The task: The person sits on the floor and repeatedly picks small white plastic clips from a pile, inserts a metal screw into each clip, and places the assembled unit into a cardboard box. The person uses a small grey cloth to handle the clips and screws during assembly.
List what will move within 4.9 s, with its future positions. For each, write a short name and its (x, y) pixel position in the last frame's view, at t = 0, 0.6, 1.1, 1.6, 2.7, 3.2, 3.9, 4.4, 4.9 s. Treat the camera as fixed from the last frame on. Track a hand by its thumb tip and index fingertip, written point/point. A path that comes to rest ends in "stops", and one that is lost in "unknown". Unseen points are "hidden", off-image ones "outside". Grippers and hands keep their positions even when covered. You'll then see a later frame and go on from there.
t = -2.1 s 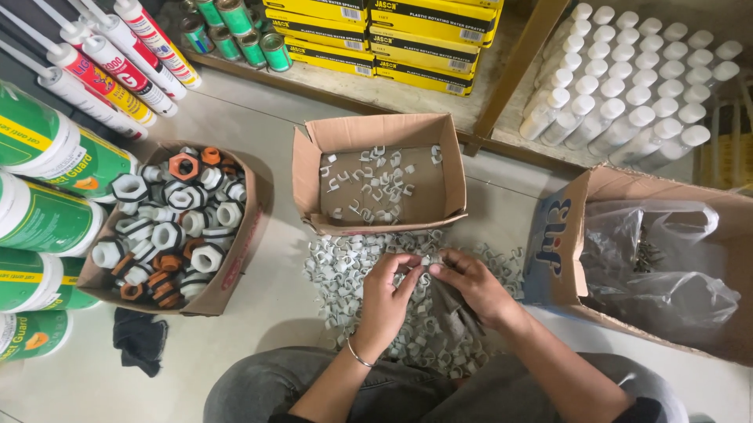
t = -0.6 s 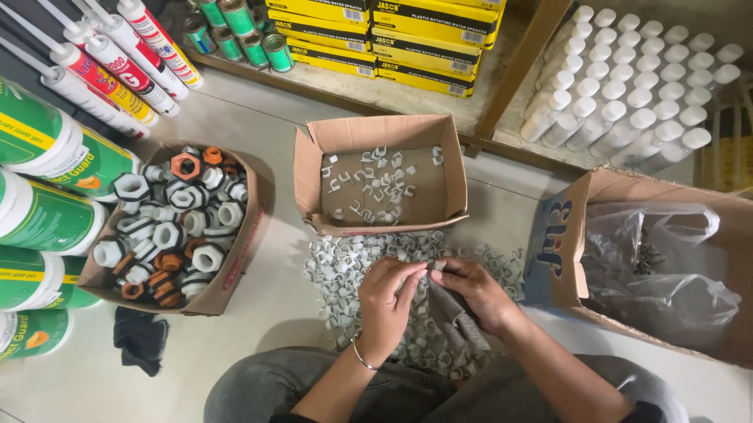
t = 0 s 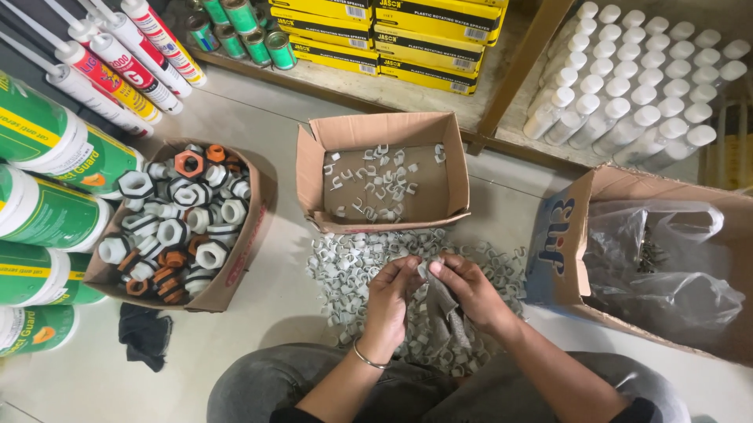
small grey cloth: (442, 308) (488, 257) (491, 267) (440, 286) (449, 293) (456, 292) (449, 301) (472, 286) (500, 250)
small white plastic clip: (424, 269) (383, 209) hidden hidden hidden hidden hidden hidden hidden
small white plastic clip: hidden hidden (397, 270) (418, 275) (427, 266) (419, 259) (432, 271) (406, 249) (424, 175)
left hand: (413, 263)/(417, 260) (391, 212)/(384, 207) (402, 279)/(403, 284) (415, 265)/(426, 274) (428, 272)/(424, 267) (406, 264)/(407, 261) (424, 274)/(429, 270) (392, 251)/(394, 243) (416, 250)/(409, 255)
right hand: (431, 265)/(436, 282) (489, 226)/(483, 213) (481, 224)/(475, 233) (438, 267)/(424, 252) (433, 271)/(437, 263) (435, 285)/(440, 274) (428, 288)/(443, 281) (472, 235)/(461, 248) (497, 219)/(495, 218)

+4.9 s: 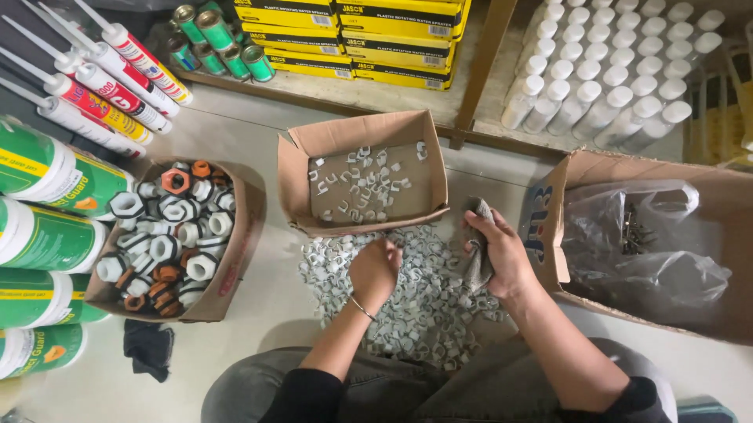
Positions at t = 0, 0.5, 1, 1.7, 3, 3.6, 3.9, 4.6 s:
small grey cloth: (478, 247) (472, 252) (462, 251) (436, 290) (426, 281) (445, 280) (451, 257) (464, 260)
small white plastic clip: hidden hidden (394, 273) (411, 274) (405, 269) (403, 248) hidden hidden
left hand: (401, 251)/(396, 257) (389, 280)/(389, 285) (403, 275)/(398, 276) (409, 283)/(411, 276) (395, 273)/(399, 265) (392, 246)/(396, 241) (427, 251)/(426, 252) (392, 303)/(389, 305)
right hand: (472, 217)/(471, 216) (459, 222)/(460, 219) (451, 227)/(450, 227) (415, 258)/(425, 277) (408, 280)/(415, 265) (446, 236)/(441, 251) (437, 243)/(447, 239) (456, 220)/(441, 217)

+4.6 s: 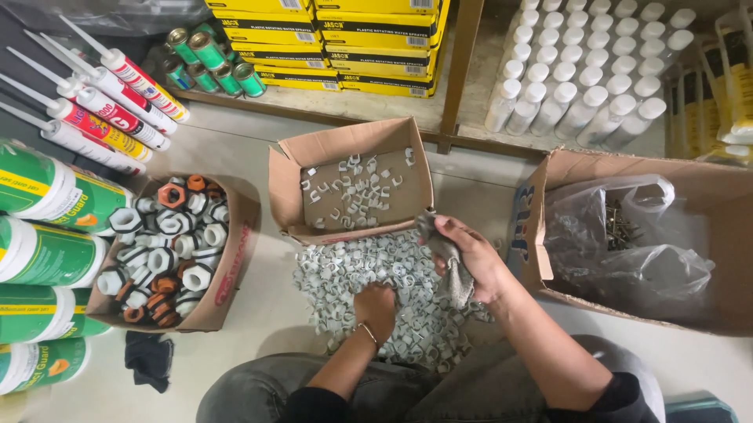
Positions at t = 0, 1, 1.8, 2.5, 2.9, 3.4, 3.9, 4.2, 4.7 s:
small grey cloth: (449, 261) (424, 287) (412, 290) (417, 280) (409, 295) (399, 294) (442, 261) (446, 252) (431, 273)
small white plastic clip: hidden (377, 273) (392, 276) (380, 269) (393, 275) (388, 272) (354, 212) hidden hidden
left hand: (388, 307)/(386, 309) (379, 278)/(380, 275) (389, 278)/(390, 278) (375, 273)/(381, 267) (383, 281)/(389, 271) (380, 270)/(383, 264) (351, 212)/(360, 209) (392, 294)/(392, 300) (390, 284)/(393, 278)
right hand: (440, 222)/(426, 219) (422, 263)/(406, 254) (396, 289)/(401, 279) (407, 270)/(403, 253) (393, 289)/(394, 280) (393, 278)/(398, 283) (441, 234)/(443, 223) (446, 232)/(437, 214) (423, 242)/(417, 236)

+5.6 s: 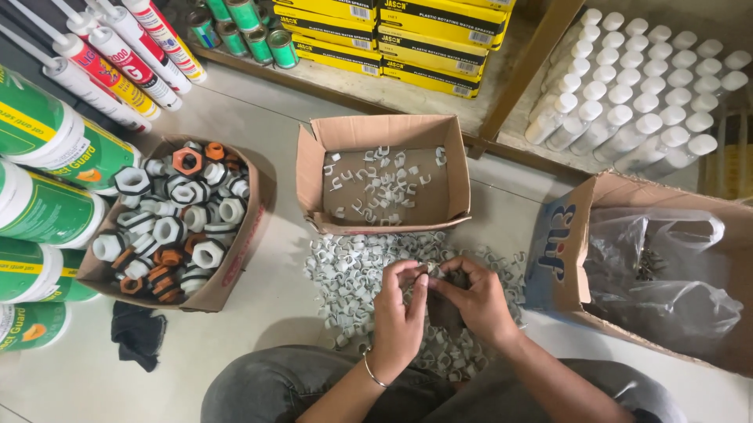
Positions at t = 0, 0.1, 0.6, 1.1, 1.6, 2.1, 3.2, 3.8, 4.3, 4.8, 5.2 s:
small grey cloth: (445, 300) (444, 300) (428, 301) (440, 294) (448, 282) (478, 254) (445, 297) (445, 289) (430, 289) (444, 292) (448, 275)
small white plastic clip: (428, 270) (426, 267) (409, 271) (434, 270) (436, 245) (392, 199) hidden hidden hidden hidden hidden
small white plastic clip: hidden hidden hidden hidden hidden hidden (424, 276) (427, 276) (414, 272) (423, 272) (417, 261)
left hand: (423, 280)/(418, 265) (424, 274)/(422, 263) (399, 262)/(404, 267) (427, 277)/(434, 271) (427, 250)/(430, 249) (402, 205)/(394, 201) (417, 275)/(419, 272) (418, 270)/(418, 262) (407, 267)/(415, 279) (420, 275)/(420, 271) (411, 267)/(413, 262)
right hand: (429, 279)/(439, 278) (429, 281)/(438, 278) (424, 298)/(429, 287) (432, 285)/(439, 269) (457, 254)/(459, 263) (482, 244)/(492, 225) (437, 266)/(422, 256) (426, 290)/(430, 275) (421, 288)/(424, 278) (431, 275)/(428, 252) (437, 276)/(439, 249)

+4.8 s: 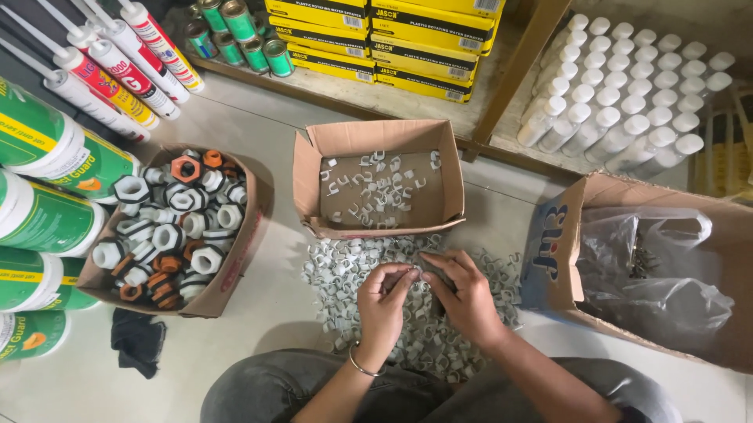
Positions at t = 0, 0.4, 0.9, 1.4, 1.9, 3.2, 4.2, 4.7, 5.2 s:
small grey cloth: (439, 291) (443, 274) (447, 294) (480, 248) (479, 255) (451, 292) (450, 288) (473, 256) (468, 256)
small white plastic clip: (418, 273) (411, 261) (415, 269) (370, 210) hidden hidden hidden hidden hidden
small white plastic clip: hidden hidden hidden hidden (372, 260) (425, 271) (408, 270) (380, 225) hidden
left hand: (415, 275)/(414, 271) (406, 268)/(407, 262) (408, 271)/(412, 265) (380, 207)/(377, 211) (385, 275)/(379, 276) (408, 275)/(422, 272) (394, 261)/(398, 257) (389, 221)/(384, 225) (417, 281)/(409, 277)
right hand: (426, 275)/(422, 253) (431, 276)/(433, 249) (425, 268)/(432, 287) (459, 239)/(465, 238) (459, 237)/(466, 237) (431, 273)/(432, 270) (418, 293)/(438, 284) (443, 259)/(462, 253) (439, 256)/(457, 248)

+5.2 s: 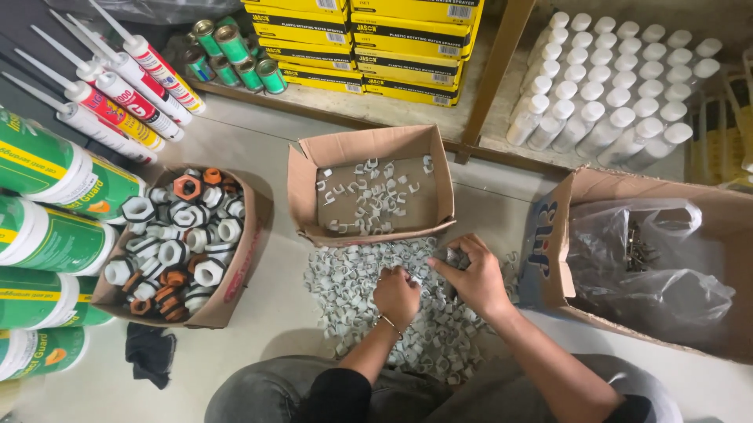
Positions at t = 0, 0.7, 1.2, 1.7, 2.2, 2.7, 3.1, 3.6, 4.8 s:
small grey cloth: (456, 258) (425, 293) (423, 286) (428, 294) (428, 290) (464, 251) (465, 245) (461, 247) (416, 286)
small white plastic clip: (409, 280) (408, 278) (403, 276) (406, 275) (406, 280) (358, 222) hidden hidden hidden
left hand: (414, 285)/(407, 282) (401, 292)/(406, 276) (400, 272)/(398, 279) (401, 278)/(401, 273) (400, 274)/(405, 275) (344, 216)/(344, 210) (417, 260)/(413, 252) (398, 285)/(400, 281) (398, 272)/(412, 294)
right hand: (428, 260)/(446, 251) (415, 278)/(415, 267) (406, 290)/(421, 279) (413, 279)/(417, 271) (406, 292)/(419, 289) (437, 252)/(453, 251) (444, 243)/(455, 237) (436, 244)/(450, 243) (413, 283)/(408, 267)

